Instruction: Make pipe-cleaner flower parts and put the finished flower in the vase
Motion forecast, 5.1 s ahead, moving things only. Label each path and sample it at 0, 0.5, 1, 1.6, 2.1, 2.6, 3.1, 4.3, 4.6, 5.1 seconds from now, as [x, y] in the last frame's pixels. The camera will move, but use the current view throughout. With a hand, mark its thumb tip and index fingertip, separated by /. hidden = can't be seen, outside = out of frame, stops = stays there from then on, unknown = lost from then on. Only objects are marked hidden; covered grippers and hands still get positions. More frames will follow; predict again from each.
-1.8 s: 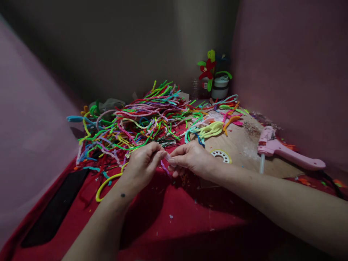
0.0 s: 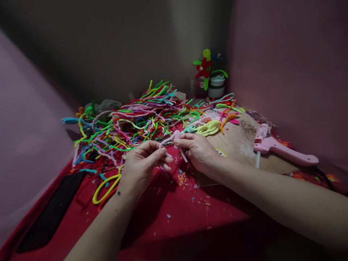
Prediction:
light pink looped pipe cleaner: [176, 138] [174, 145] [173, 147] [171, 148] [174, 147] [173, 146] [175, 150] [165, 143] stops
left hand: [168, 151]/[165, 150] [170, 153]/[167, 152] [175, 156]/[174, 158] [173, 156]/[166, 154] [176, 159]/[171, 153] [172, 154]/[171, 158] [176, 157]/[176, 160] [169, 151]/[165, 153] [168, 152]/[165, 154] [169, 153]/[169, 146]
right hand: [172, 142]/[176, 142] [171, 151]/[175, 150] [171, 152]/[174, 151] [168, 153]/[169, 152] [170, 149]/[173, 149] [169, 151]/[172, 149] [170, 143]/[173, 146] [170, 146]/[171, 150] [173, 147]/[171, 151] [168, 151]/[167, 155]

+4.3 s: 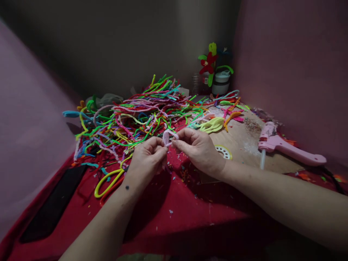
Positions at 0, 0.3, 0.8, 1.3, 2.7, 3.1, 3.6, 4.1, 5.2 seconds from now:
light pink looped pipe cleaner: [169, 138] [168, 139] [169, 140] [173, 144] [177, 145] [175, 147] [172, 144] [176, 145] [168, 156]
left hand: [172, 147]/[168, 149] [172, 148]/[168, 150] [172, 149]/[173, 141] [174, 151]/[176, 158] [173, 153]/[174, 159] [178, 155]/[173, 165] [177, 153]/[173, 162] [180, 158]/[176, 157] [171, 150]/[169, 148]
right hand: [174, 141]/[175, 145] [176, 142]/[174, 147] [172, 146]/[170, 150] [171, 139]/[172, 145] [175, 136]/[178, 140] [172, 140]/[178, 146] [170, 142]/[174, 148] [174, 137]/[179, 143] [163, 158]/[174, 166]

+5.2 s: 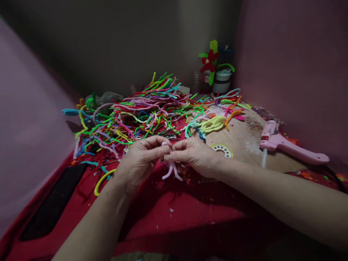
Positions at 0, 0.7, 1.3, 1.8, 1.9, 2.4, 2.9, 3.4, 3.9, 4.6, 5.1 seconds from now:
light pink looped pipe cleaner: [169, 154] [169, 156] [170, 147] [169, 145] [169, 146] [169, 144] [167, 147] [169, 148] [169, 154] [179, 128] [292, 22]
left hand: [172, 148]/[170, 146] [169, 147]/[168, 152] [172, 147]/[170, 148] [175, 151]/[174, 151] [174, 152]/[174, 151] [176, 147]/[173, 148] [176, 149]/[171, 151] [172, 148]/[170, 146] [170, 142]/[166, 148] [167, 136]/[172, 139] [186, 153]/[186, 150]
right hand: [163, 156]/[174, 164] [166, 161]/[174, 165] [170, 152]/[177, 159] [171, 149]/[174, 153] [173, 150]/[174, 154] [175, 148]/[176, 154] [174, 150]/[175, 156] [174, 157]/[175, 159] [166, 157]/[176, 164] [174, 128]/[179, 136] [266, 38]/[289, 24]

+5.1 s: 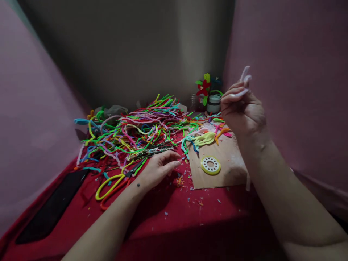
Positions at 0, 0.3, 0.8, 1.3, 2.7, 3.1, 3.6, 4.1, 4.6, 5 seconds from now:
light pink looped pipe cleaner: [244, 84] [188, 113] [174, 136] [174, 144] [171, 156] [173, 158] [176, 146] [178, 147] [179, 150] [178, 150]
left hand: [182, 162]/[182, 160] [175, 153]/[175, 152] [174, 141]/[172, 148] [175, 145]/[176, 147] [166, 140]/[166, 144] [174, 150]/[176, 150] [174, 150]/[175, 151] [176, 151]/[176, 152] [174, 153]/[176, 157] [176, 155]/[175, 160]
right hand: [233, 88]/[241, 86] [185, 115]/[188, 120] [172, 140]/[177, 144] [171, 151]/[174, 154] [171, 163]/[178, 164] [172, 163]/[178, 163] [175, 148]/[177, 148] [177, 151]/[181, 153] [177, 154]/[179, 156] [177, 152]/[177, 156]

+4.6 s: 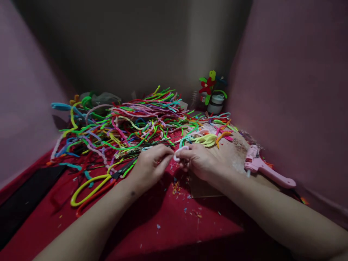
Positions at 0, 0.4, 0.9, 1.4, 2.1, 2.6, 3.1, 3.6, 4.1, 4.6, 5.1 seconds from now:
light pink looped pipe cleaner: [179, 152] [178, 153] [181, 150] [175, 154] [182, 149] [180, 147] [200, 118] [203, 129] stops
left hand: [173, 155]/[175, 159] [176, 157]/[173, 163] [172, 162]/[172, 161] [167, 148]/[170, 157] [168, 160]/[169, 161] [165, 154]/[166, 160] [193, 125]/[188, 132] [176, 126]/[177, 128] [159, 124]/[163, 126] [168, 126]/[168, 129] [164, 124]/[165, 126]
right hand: [176, 156]/[178, 159] [177, 154]/[177, 159] [176, 157]/[178, 160] [174, 159]/[176, 163] [178, 155]/[181, 159] [177, 149]/[179, 153] [178, 150]/[186, 162] [175, 155]/[183, 166] stops

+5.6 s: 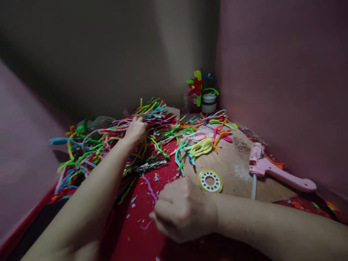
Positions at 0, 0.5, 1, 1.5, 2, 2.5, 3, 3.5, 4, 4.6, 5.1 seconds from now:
bunch of multicolored pipe cleaners: [147, 122] [145, 122] [143, 124] [139, 127] [135, 126] [134, 124] [132, 122] [131, 121] [133, 122] [134, 126] [136, 128]
pale pink loose pipe cleaner: hidden hidden hidden hidden hidden hidden hidden hidden [147, 143] [115, 152] [115, 140]
left hand: [148, 130]/[150, 131] [142, 127]/[142, 127] [137, 127]/[139, 126] [124, 130]/[125, 123] unknown
right hand: [154, 214]/[166, 216] [143, 215]/[165, 230] [160, 146]/[170, 157] [149, 143]/[141, 144] [139, 132]/[137, 133] [139, 125]/[136, 126] [138, 122]/[137, 122] [134, 123]/[136, 121] [136, 122]/[136, 122] [141, 129]/[138, 129] [133, 145]/[135, 146]

